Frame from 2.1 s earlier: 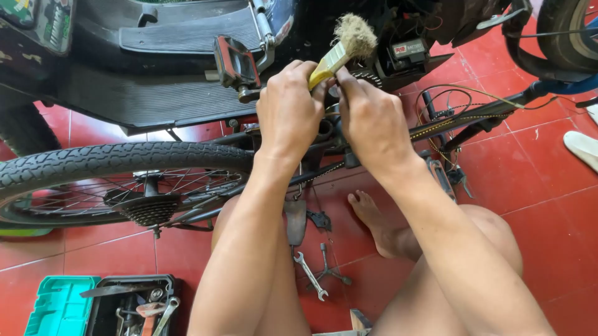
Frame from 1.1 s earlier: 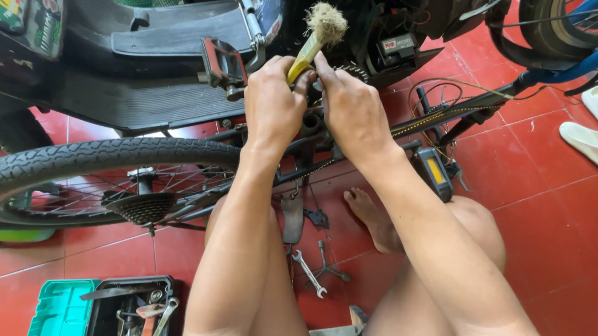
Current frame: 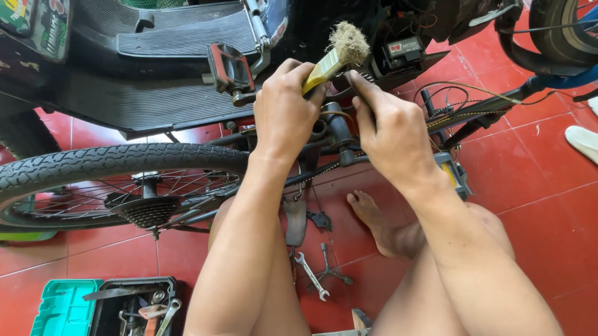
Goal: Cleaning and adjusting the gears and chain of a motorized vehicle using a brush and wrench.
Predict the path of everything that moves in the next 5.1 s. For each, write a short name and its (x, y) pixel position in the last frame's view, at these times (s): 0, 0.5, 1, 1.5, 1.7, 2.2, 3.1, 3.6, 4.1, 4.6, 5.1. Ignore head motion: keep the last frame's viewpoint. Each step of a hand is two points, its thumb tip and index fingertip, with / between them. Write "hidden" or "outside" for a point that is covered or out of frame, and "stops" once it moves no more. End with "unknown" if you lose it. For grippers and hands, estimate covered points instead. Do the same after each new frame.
folded strip of dark sandpaper: (358, 97) (348, 95) (338, 89) (353, 99) (359, 104) (341, 86) (346, 85) (374, 87) (352, 86) (341, 86) (348, 96)
left hand: (322, 88)/(316, 72) (326, 86)/(318, 77) (324, 87)/(317, 72) (325, 85)/(318, 73) (325, 85)/(321, 77) (328, 87)/(322, 72) (329, 84)/(324, 79) (331, 86)/(331, 81) (322, 88)/(322, 79) (324, 89)/(319, 79) (319, 91)/(315, 77)
right hand: (359, 103)/(354, 73) (348, 92)/(337, 72) (342, 93)/(339, 70) (347, 96)/(340, 69) (366, 112)/(356, 92) (345, 93)/(341, 69) (352, 97)/(344, 62) (380, 95)/(365, 76) (356, 100)/(351, 77) (347, 92)/(338, 62) (351, 104)/(344, 80)

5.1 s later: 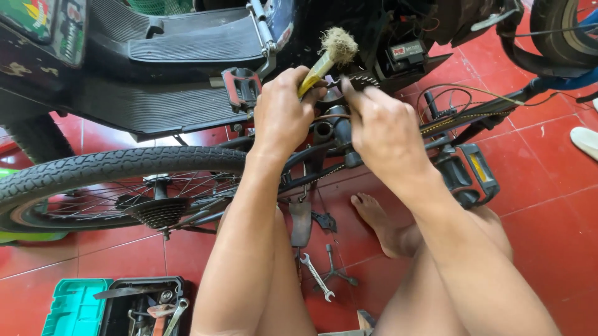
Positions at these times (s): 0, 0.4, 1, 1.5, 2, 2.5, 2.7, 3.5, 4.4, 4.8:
yellow-handled brush: (322, 66) (332, 78) (329, 67) (331, 69) (325, 66) (318, 71) (314, 68) (289, 67) (311, 69) (324, 66)
folded strip of dark sandpaper: (347, 98) (367, 101) (339, 91) (349, 92) (359, 93) (371, 94) (366, 93) (376, 92) (358, 77) (348, 77)
left hand: (319, 94)/(315, 80) (326, 95)/(325, 79) (323, 89)/(318, 81) (320, 91)/(315, 75) (321, 84)/(312, 77) (326, 89)/(318, 82) (317, 92)/(314, 81) (298, 94)/(302, 87) (315, 93)/(303, 76) (326, 87)/(313, 81)
right hand: (350, 106)/(343, 83) (370, 107)/(362, 87) (345, 98)/(340, 71) (338, 91)/(337, 89) (349, 109)/(339, 81) (377, 104)/(370, 78) (374, 103)/(364, 79) (383, 102)/(375, 78) (362, 86)/(355, 56) (352, 84)/(345, 65)

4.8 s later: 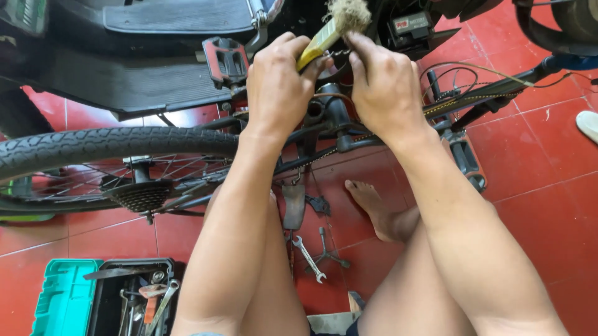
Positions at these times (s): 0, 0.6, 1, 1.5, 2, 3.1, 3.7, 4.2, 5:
yellow-handled brush: (326, 36) (324, 34) (324, 35) (321, 41) (322, 48) (325, 58) (270, 24) (314, 61) (308, 61)
folded strip of dark sandpaper: (353, 49) (357, 59) (353, 61) (346, 65) hidden (445, 39) (434, 40) (417, 44) (413, 53)
left hand: (328, 62)/(314, 55) (328, 61)/(315, 57) (322, 65)/(315, 61) (324, 68)/(312, 61) (320, 72)/(314, 67) (316, 76)/(304, 69) (269, 45)/(270, 40) (298, 85)/(297, 58) (313, 62)/(304, 34)
right hand: (357, 57)/(350, 35) (365, 71)/(356, 38) (360, 72)/(351, 37) (352, 70)/(348, 38) (371, 102)/(352, 86) (448, 58)/(444, 16) (437, 59)/(432, 18) (420, 58)/(411, 25) (411, 59)/(402, 33)

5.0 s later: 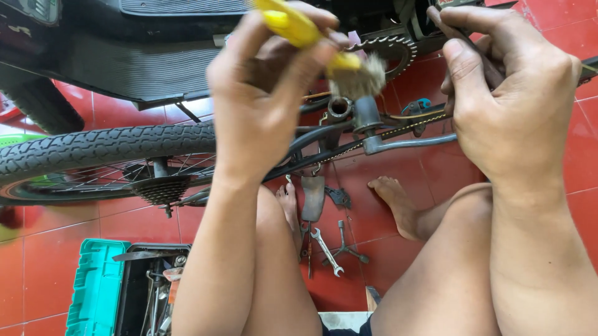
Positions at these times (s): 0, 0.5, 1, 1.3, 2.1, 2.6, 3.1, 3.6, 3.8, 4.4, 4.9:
yellow-handled brush: (327, 51) (348, 65) (350, 47) (302, 13) (311, 22) (322, 17) (321, 17) (331, 17) stops
folded strip of dark sandpaper: (458, 39) (460, 41) (456, 40) (444, 47) (396, 47) (379, 36) (378, 51) (376, 45) stops
bicycle crankset with chainring and pedals: (358, 66) (358, 66) (358, 66) (358, 66) (350, 69) (341, 67) (345, 67) (352, 64) (353, 64) (350, 67) (350, 68)
left hand: (334, 53)/(323, 20) (361, 67)/(354, 35) (355, 46)/(347, 20) (300, 23)/outside (326, 19)/outside (331, 33)/outside (332, 35)/(323, 9) (336, 37)/(332, 6) (341, 37)/outside (336, 39)/(330, 13) (337, 40)/(333, 13)
right hand: (455, 46)/(446, 14) (454, 46)/(443, 10) (451, 44)/(443, 9) (447, 55)/(447, 18) (396, 57)/(396, 30) (381, 51)/(377, 10) (386, 67)/(387, 17) (388, 71)/(389, 10) (385, 65)/(383, 4) (393, 73)/(382, 19) (392, 67)/(380, 21)

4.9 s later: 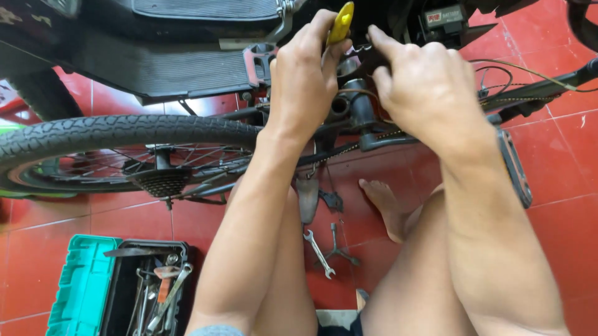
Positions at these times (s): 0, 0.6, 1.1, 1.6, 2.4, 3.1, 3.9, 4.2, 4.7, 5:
yellow-handled brush: (339, 28) (343, 23) (344, 25) (340, 28) (319, 21) outside (335, 36) (326, 39) (319, 41) (316, 38)
bicycle crankset with chainring and pedals: (351, 72) (353, 67) (355, 69) (352, 72) (359, 70) (364, 70) (360, 69) (360, 69) (357, 69) (354, 69)
left hand: (340, 46)/(339, 22) (342, 45)/(342, 17) (342, 47)/(343, 19) (343, 45)/(339, 17) (332, 31)/(323, 3) (309, 2)/outside (337, 15)/outside (327, 18)/outside (323, 27)/outside (318, 13)/(310, 1)
right hand: (389, 73)/(379, 31) (384, 66)/(379, 18) (388, 67)/(379, 25) (392, 71)/(382, 27) (424, 133)/(408, 96) (386, 149)/(372, 107) (396, 152)/(375, 112) (389, 159)/(369, 119) (354, 196)/(331, 144) (355, 214)/(332, 187)

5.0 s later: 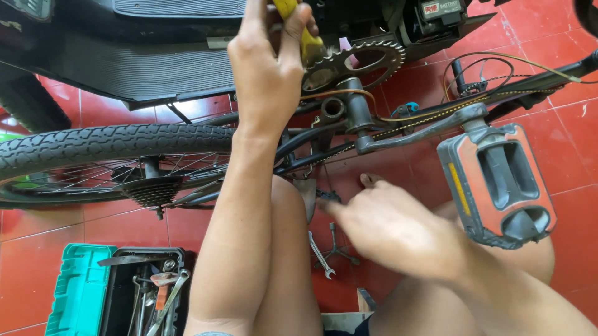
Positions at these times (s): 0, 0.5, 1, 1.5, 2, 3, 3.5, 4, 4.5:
yellow-handled brush: (306, 39) (306, 27) (294, 26) (292, 19) (292, 27) (296, 31) (299, 19) (298, 14) (295, 23)
folded strip of dark sandpaper: hidden hidden hidden hidden hidden hidden (340, 162) (451, 6) (337, 31)
bicycle crankset with chainring and pedals: (347, 71) (333, 74) (341, 71) (344, 70) (345, 73) (351, 73) (348, 70) (345, 69) (351, 67)
left hand: (308, 12)/outside (304, 2)/outside outside (299, 8)/outside (300, 14)/(286, 4) (301, 18)/(290, 12) outside outside (305, 20)/(292, 2)
right hand: (352, 222)/(327, 194) (333, 94)/(325, 42) (335, 69)/(330, 34) (334, 74)/(322, 35) (333, 91)/(325, 49) (340, 132)/(336, 122) (356, 174)/(332, 160) (451, 13)/outside (335, 54)/(328, 32)

